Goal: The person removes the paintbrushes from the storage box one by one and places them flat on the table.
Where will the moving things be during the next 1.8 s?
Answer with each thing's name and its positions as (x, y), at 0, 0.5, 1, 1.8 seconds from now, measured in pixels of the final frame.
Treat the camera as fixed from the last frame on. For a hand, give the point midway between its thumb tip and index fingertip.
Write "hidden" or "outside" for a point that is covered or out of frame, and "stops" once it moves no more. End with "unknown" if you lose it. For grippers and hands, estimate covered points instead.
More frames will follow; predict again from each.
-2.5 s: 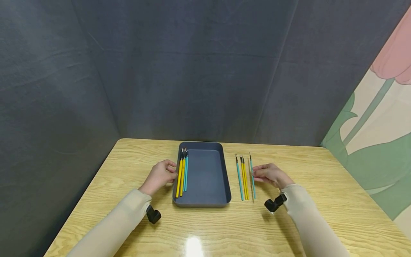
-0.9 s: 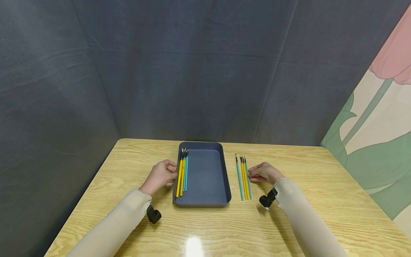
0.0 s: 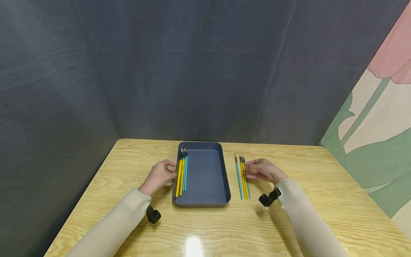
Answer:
right hand: (250, 166) (234, 159) (211, 150) (192, 158)

